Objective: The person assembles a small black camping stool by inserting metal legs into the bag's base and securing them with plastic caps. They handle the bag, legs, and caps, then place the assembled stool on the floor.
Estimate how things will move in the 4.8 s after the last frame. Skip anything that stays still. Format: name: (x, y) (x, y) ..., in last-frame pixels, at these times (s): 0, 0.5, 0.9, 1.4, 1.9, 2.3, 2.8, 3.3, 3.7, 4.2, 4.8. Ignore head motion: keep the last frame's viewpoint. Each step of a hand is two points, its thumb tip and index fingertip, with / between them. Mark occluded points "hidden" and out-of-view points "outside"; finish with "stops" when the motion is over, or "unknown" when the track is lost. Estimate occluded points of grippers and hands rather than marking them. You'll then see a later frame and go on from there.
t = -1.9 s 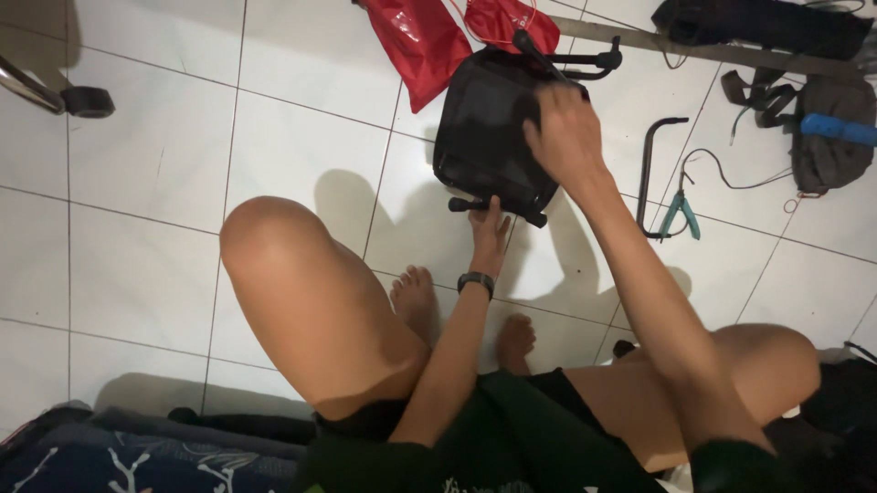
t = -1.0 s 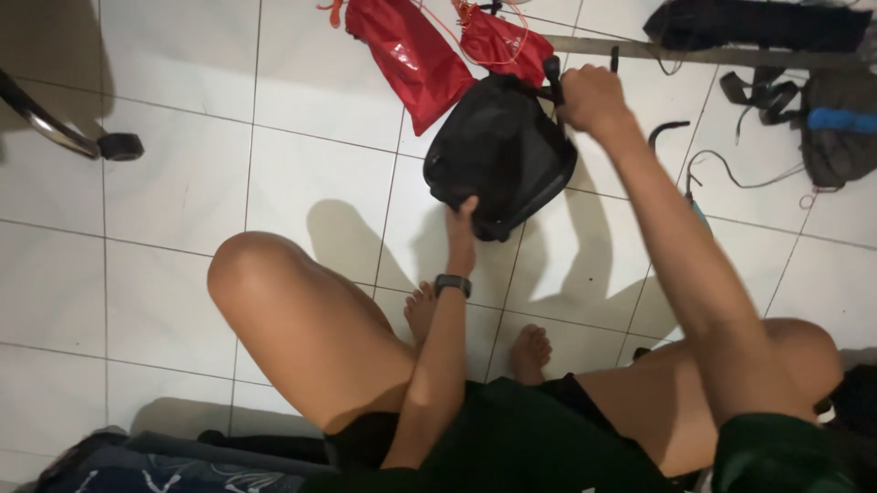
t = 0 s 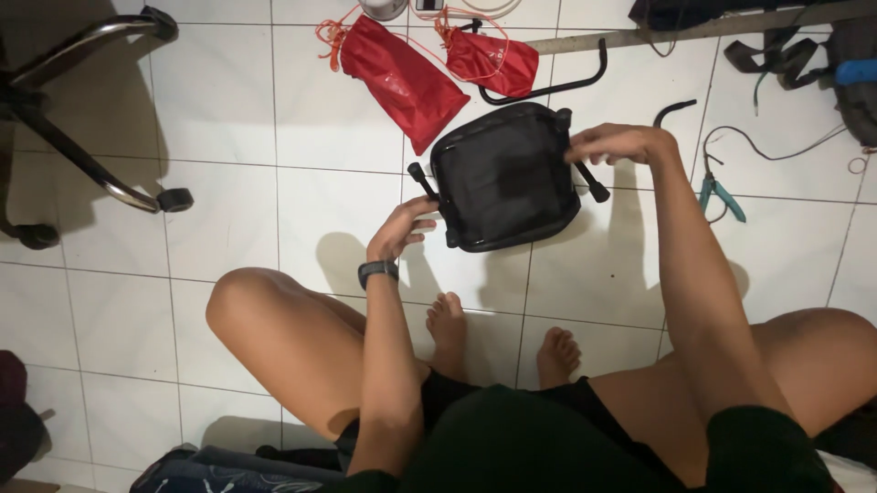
black fabric stool seat: (504, 178) (503, 175) (504, 173) (504, 177) (509, 144) (515, 118) stops
black crossed stool legs: (429, 190) (430, 192) (436, 192) (433, 190) (453, 215) (469, 182) (448, 182) (450, 187) (454, 185) (459, 192) (481, 219)
black crossed stool legs: (581, 162) (579, 158) (579, 160) (576, 163) (594, 189) (591, 168) (583, 219) (550, 220) (541, 208) (542, 199) (539, 220)
small black plastic cap: hidden hidden hidden hidden hidden (596, 100) (720, 123) stops
left hand: (431, 206)/(433, 199) (392, 175)/(418, 196) (402, 172)/(440, 178) (442, 199)/(448, 198) (456, 203)/(459, 199) (475, 184)/(473, 185) (454, 179)/(453, 180) (454, 184)/(452, 188) (457, 185)/(450, 184) (455, 196)/(449, 186) (480, 217)/(474, 204)
right hand: (569, 147)/(566, 150) (583, 93)/(578, 136) (562, 103)/(559, 153) (566, 161)/(559, 167) (588, 191)/(577, 178) (582, 179)/(594, 191) (572, 223)/(591, 228) (542, 224)/(559, 228) (532, 214)/(539, 211) (534, 205)/(543, 207) (530, 218)/(527, 219)

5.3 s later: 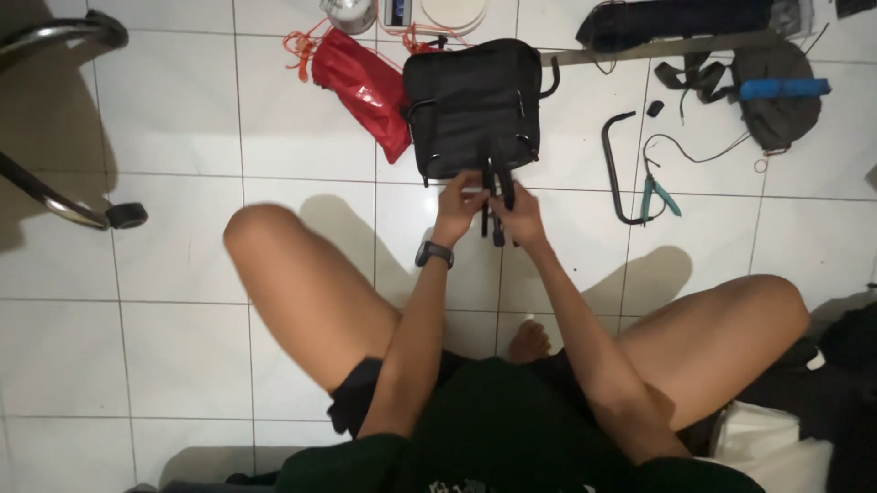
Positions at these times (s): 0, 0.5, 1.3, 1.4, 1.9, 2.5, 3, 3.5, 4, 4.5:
black fabric stool seat: (474, 110) (474, 110) (473, 110) (474, 111) (476, 140) (478, 142) (470, 145) stops
black crossed stool legs: (488, 196) (516, 174) (488, 214) (489, 212) (504, 209) (494, 209) (495, 210) (506, 212) (509, 220) (516, 201)
black crossed stool legs: (506, 189) (531, 169) (514, 207) (515, 204) (521, 202) (512, 199) (514, 201) (526, 202) (528, 207) (537, 193)
left hand: (486, 192)/(482, 176) (441, 159)/(444, 156) (441, 176)/(427, 168) (445, 181)/(434, 171) (448, 216)/(446, 225) (433, 185)/(419, 183) (427, 178)/(428, 170) (424, 171)/(420, 175) (439, 174)/(435, 155) (444, 172)/(441, 163)
right hand: (491, 199)/(498, 190) (511, 168)/(524, 170) (491, 220)/(513, 221) (493, 217)/(515, 218) (505, 214)/(518, 213) (497, 212)/(513, 211) (499, 214)/(511, 212) (508, 216)/(522, 215) (509, 220)/(522, 219) (516, 205)/(528, 206)

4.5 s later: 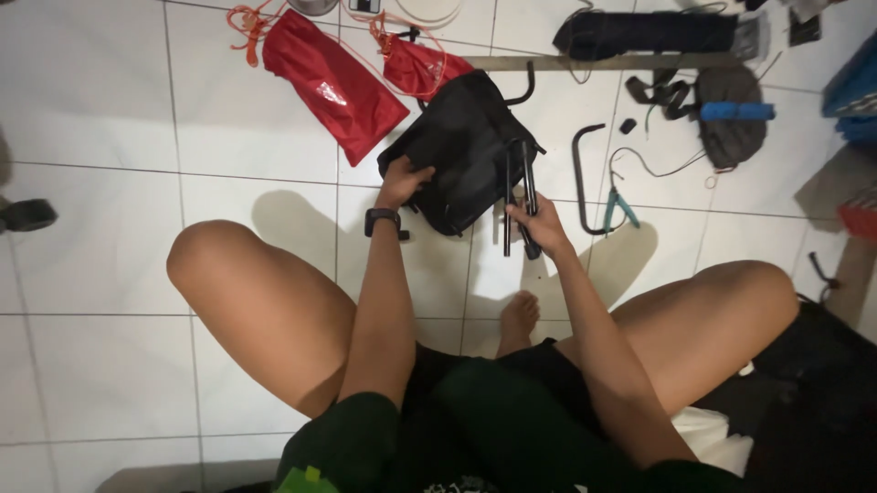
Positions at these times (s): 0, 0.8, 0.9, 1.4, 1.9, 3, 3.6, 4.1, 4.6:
black fabric stool seat: (458, 151) (460, 151) (461, 152) (477, 174) (481, 173) (470, 166) (470, 166) (468, 174) (476, 173)
black crossed stool legs: (508, 205) (530, 179) (533, 179) (547, 173) (555, 164) (557, 148) (582, 88) stops
black crossed stool legs: (530, 199) (549, 172) (554, 173) (566, 169) (573, 160) (576, 152) (599, 91) stops
black U-shaped metal tube: (518, 99) (518, 99) (518, 99) (518, 99) (518, 99) (518, 99) (518, 99) (518, 99) (530, 77)
small black plastic cap: (626, 126) (626, 126) (626, 126) (626, 126) (626, 126) (626, 126) (626, 126) (586, 139) hidden
left hand: (433, 172)/(429, 163) (423, 171)/(410, 165) (422, 173)/(408, 167) (433, 211)/(429, 208) (421, 212)/(429, 207) (423, 233)/(408, 229) (486, 170)/(480, 158) (431, 169)/(411, 156) (436, 172)/(427, 167)
right hand: (507, 209)/(518, 210) (503, 199)/(512, 199) (504, 198)/(513, 198) (488, 190)/(500, 192) (500, 186)/(508, 191) (488, 193)/(500, 197) (580, 139)/(582, 149) (586, 129)/(596, 118) (534, 98)/(535, 87)

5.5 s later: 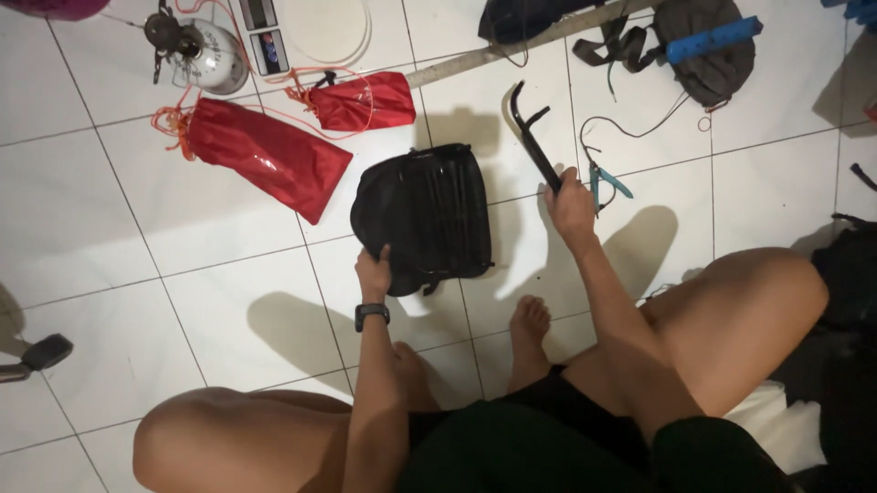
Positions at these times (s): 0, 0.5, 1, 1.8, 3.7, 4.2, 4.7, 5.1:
black fabric stool seat: (422, 219) (435, 182) (461, 137) (441, 133) stops
black U-shaped metal tube: (536, 151) (531, 147) (568, 82) (484, 116) stops
black U-shaped metal tube: (544, 162) (540, 163) (549, 117) (490, 126) (498, 120) stops
thin black wire: (636, 134) (636, 134) (636, 134) (636, 134) (542, 174) (530, 88) (520, 12) outside
left hand: (388, 245)/(380, 244) (398, 209)/(391, 205) (409, 179)/(394, 162) (401, 223)/(399, 216) (469, 196)/(463, 195) (441, 209)/(434, 203) (378, 212)/(359, 203) (381, 231)/(344, 210)
right hand: (547, 186)/(562, 180) (557, 187)/(562, 186) (544, 146)/(543, 154) (473, 159)/(477, 159) (563, 232)/(562, 236) unknown

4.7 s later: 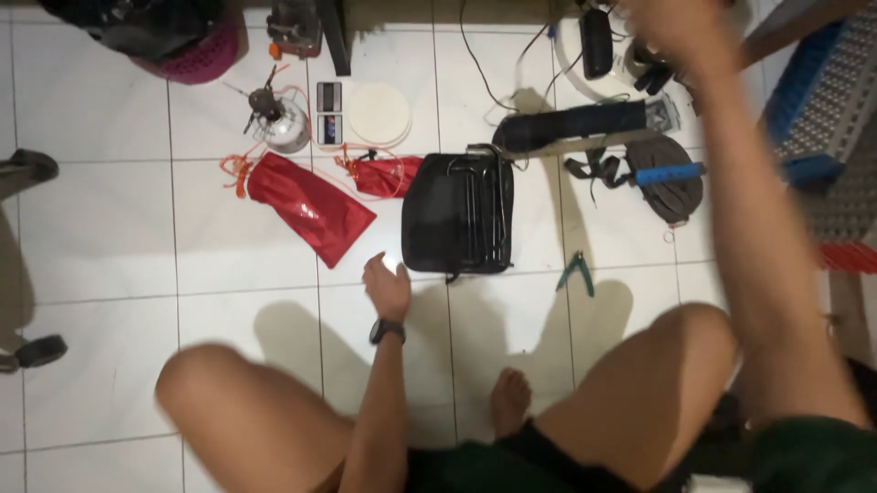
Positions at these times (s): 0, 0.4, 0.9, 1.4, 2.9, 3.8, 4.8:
thin black wire: (540, 131) (536, 98) (537, 87) (528, 93) hidden (323, 50) hidden
left hand: (405, 265)/(389, 256) (403, 284)/(373, 261) (399, 254)/(385, 240) (460, 167)/(455, 123) (193, 224)/(200, 208) (515, 281)/(514, 256) (602, 391)/(605, 374)

